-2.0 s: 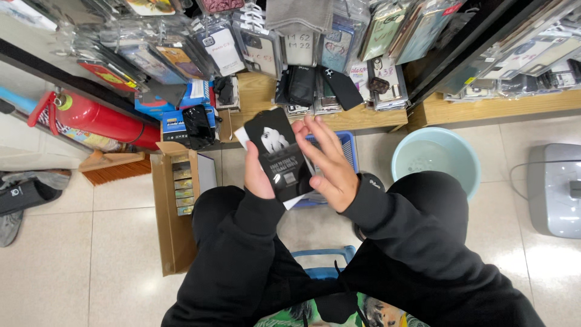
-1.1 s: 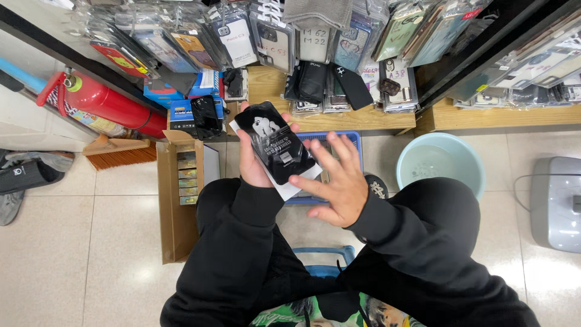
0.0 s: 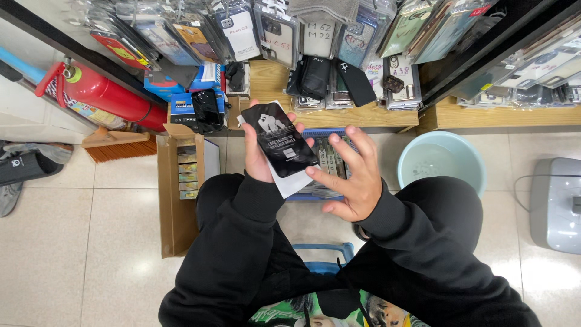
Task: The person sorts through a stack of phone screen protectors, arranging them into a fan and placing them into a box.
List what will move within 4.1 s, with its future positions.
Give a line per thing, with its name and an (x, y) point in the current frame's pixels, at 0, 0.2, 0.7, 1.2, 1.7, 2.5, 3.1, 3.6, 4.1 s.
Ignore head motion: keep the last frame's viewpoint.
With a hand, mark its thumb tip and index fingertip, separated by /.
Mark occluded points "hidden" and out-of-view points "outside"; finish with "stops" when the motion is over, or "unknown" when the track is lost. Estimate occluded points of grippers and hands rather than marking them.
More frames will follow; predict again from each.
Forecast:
black screen protector with gorilla print: (280, 140) (289, 143) (316, 156) (332, 164) (361, 154) (375, 151) (370, 152) stops
single white protector sleeve: (279, 156) (285, 155) (302, 164) (320, 154) (305, 143) (308, 141) (309, 142) stops
left hand: (244, 121)/(270, 102) (248, 122)/(286, 110) (304, 144)/(302, 107) (348, 185)/(321, 120) (323, 157)/(300, 114) (326, 153)/(302, 112) (328, 154)/(305, 113) (330, 153)/(308, 111) (332, 154)/(311, 112)
right hand: (327, 214)/(308, 173) (320, 225)/(300, 187) (335, 206)/(309, 171) (346, 161)/(347, 117) (396, 121)/(364, 97) (419, 119)/(376, 95) (413, 121)/(373, 97) (412, 126)/(371, 101) (410, 119)/(370, 97)

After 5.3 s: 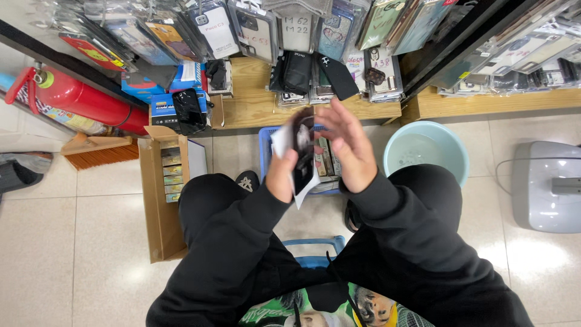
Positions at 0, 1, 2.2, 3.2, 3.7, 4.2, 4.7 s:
black screen protector with gorilla print: (303, 151) (285, 150) (321, 146) (315, 145) hidden hidden hidden
single white protector sleeve: (290, 156) (277, 162) (317, 148) (311, 147) (308, 162) (285, 152) (302, 147)
left hand: (292, 151)/(300, 114) (254, 142)/(312, 130) (311, 160)/(326, 131) (308, 148)/(313, 143) (316, 149)/(309, 151) (272, 120)/(275, 127) (292, 137)/(287, 140)
right hand: (334, 139)/(334, 100) (356, 115)/(353, 146) (318, 150)/(329, 107) (317, 146)/(335, 109) (310, 153)/(314, 137) (288, 189)/(291, 202) (303, 157)/(302, 169)

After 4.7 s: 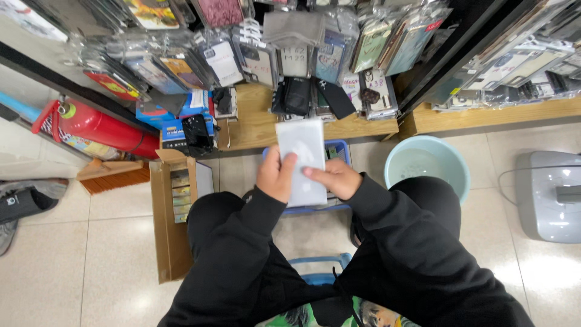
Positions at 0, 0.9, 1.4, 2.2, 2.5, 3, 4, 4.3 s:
single white protector sleeve: (301, 163) (295, 156) (288, 184) hidden hidden hidden hidden hidden
stack of white-sleeved screen protectors: (288, 195) (288, 195) (288, 195) (289, 194) (288, 191) (292, 137) (244, 189) (249, 181)
left hand: (291, 153)/(287, 156) (271, 121)/(276, 123) (285, 184)/(276, 187) (294, 182)/(276, 180) (293, 180)/(276, 182) (286, 138)/(262, 129) (258, 213)/(217, 190) (254, 209)/(223, 186)
right hand: (302, 171)/(303, 183) (307, 154)/(306, 156) (298, 191)/(299, 190) (291, 184)/(298, 186) (286, 182)/(293, 184) (284, 151)/(289, 132) (238, 221)/(245, 197) (245, 212)/(252, 193)

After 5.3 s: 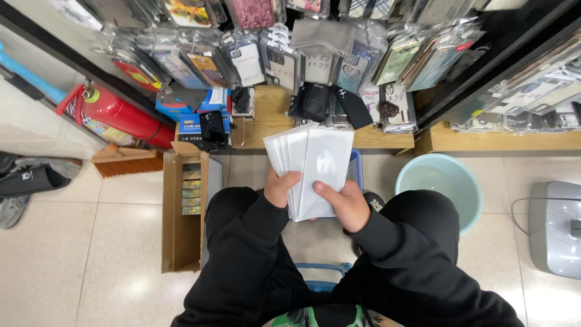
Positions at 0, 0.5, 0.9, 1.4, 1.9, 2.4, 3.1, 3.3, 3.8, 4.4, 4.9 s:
stack of white-sleeved screen protectors: (310, 171) (312, 172) (314, 170) (316, 166) (316, 165) (316, 164) (316, 163) (319, 161) (319, 160) (321, 157) (319, 152)
left hand: (308, 175)/(296, 146) (305, 175)/(292, 143) (304, 171)/(289, 142) (298, 166)/(284, 142) (291, 165)/(302, 137) (296, 159)/(284, 136) (291, 156)/(280, 135) (286, 161)/(282, 140) (288, 155)/(291, 132) (276, 157)/(289, 139) (288, 146)/(281, 133)
right hand: (306, 183)/(306, 191) (321, 174)/(315, 186) (323, 176)/(319, 189) (328, 169)/(323, 181) (334, 163)/(330, 168) (336, 162)/(330, 166) (338, 162)/(332, 166) (344, 162)/(336, 165) (344, 163)/(336, 166) (351, 160)/(342, 164) (348, 156)/(342, 158)

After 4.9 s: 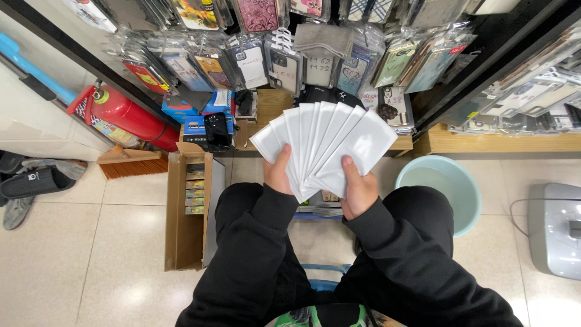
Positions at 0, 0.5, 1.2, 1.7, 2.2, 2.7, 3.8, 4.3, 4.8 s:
stack of white-sleeved screen protectors: (321, 147) (323, 144) (331, 138) (337, 132) (350, 127) (300, 150) (264, 211) (252, 221) (246, 216)
left hand: (291, 141)/(284, 130) (292, 139)/(283, 131) (285, 148)/(286, 134) (292, 146)/(289, 134) (289, 148)/(286, 125) (305, 153)/(303, 138) (275, 229)/(248, 196) (266, 237)/(231, 193) (281, 216)/(214, 202)
right hand: (348, 151)/(343, 154) (349, 149)/(343, 153) (367, 146)/(355, 152) (376, 142)/(360, 148) (381, 142)/(378, 142) (316, 173)/(334, 142) (270, 228)/(278, 192) (246, 238)/(250, 210) (247, 233)/(254, 209)

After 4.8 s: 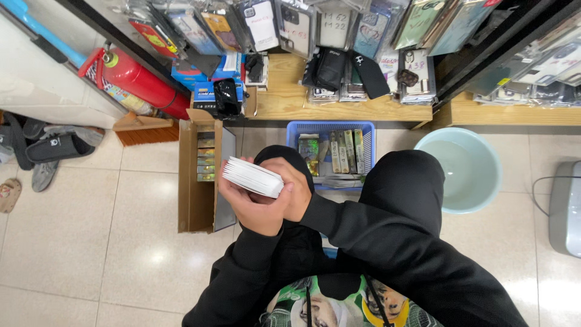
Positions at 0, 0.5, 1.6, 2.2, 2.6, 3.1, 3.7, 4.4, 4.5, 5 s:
stack of white-sleeved screen protectors: (253, 178) (313, 140) (439, 104) (436, 99) (360, 151) (396, 133) (408, 120) (393, 138) (386, 150) (381, 144)
green and gold screen protector box: (309, 153) hidden (312, 158) (347, 107) (327, 162) (326, 151) (332, 161) (332, 169) stops
left hand: (289, 180)/(222, 163) (303, 140)/(286, 109) (316, 164)/(304, 167) (345, 127)/(335, 115) (334, 154)/(320, 122) (323, 155)/(324, 117) (331, 160)/(333, 135) (334, 166)/(318, 151) (332, 165)/(317, 149) (328, 168)/(310, 148)
right hand: (254, 195)/(261, 171) (297, 160)/(305, 142) (434, 105)/(443, 89) (423, 100)/(428, 92) (348, 165)/(360, 157) (405, 143)/(374, 124) (408, 124)/(391, 104) (364, 162)/(372, 128) (361, 170)/(364, 138) (357, 166)/(363, 138)

